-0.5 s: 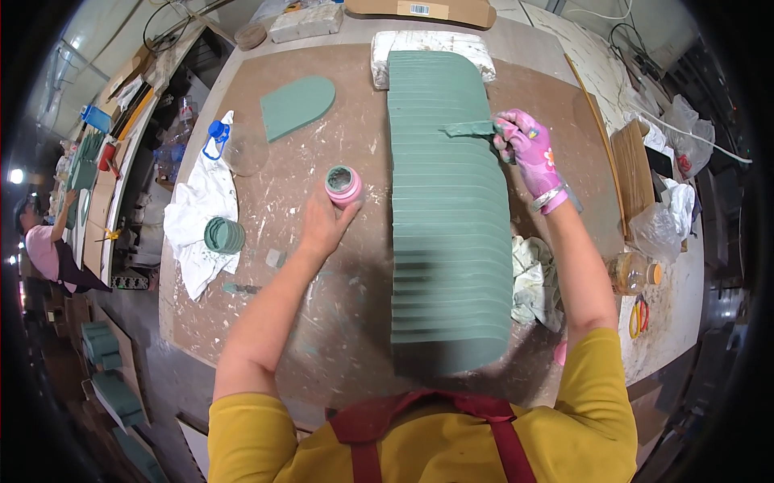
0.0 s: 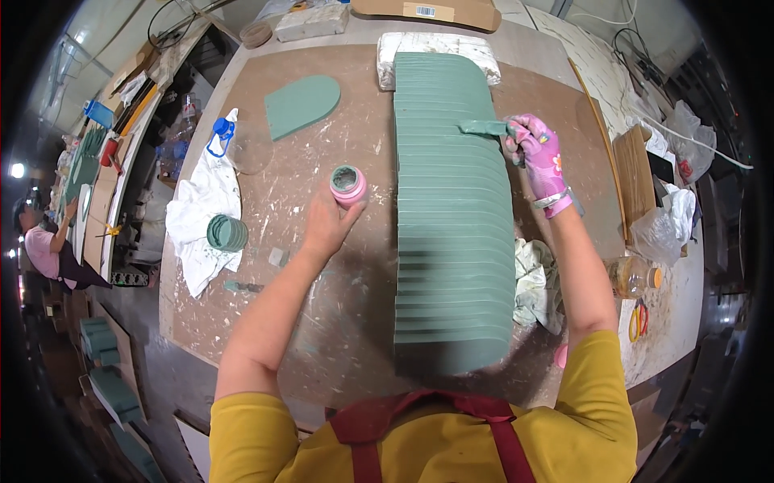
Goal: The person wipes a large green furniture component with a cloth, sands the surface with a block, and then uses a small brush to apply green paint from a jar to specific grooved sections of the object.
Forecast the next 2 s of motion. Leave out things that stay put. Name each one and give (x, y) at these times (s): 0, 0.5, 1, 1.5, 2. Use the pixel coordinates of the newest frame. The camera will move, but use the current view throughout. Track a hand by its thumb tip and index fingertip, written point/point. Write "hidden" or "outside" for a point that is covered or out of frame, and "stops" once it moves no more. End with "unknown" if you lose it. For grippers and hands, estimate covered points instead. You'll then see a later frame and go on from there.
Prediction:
small green paint brush: (487, 127) (460, 144) (479, 139) (477, 140) (459, 143)
right hand: (509, 124)/(501, 123) (479, 133)/(475, 133) (506, 136)/(495, 130) (511, 134)/(499, 127) (486, 136)/(477, 130)

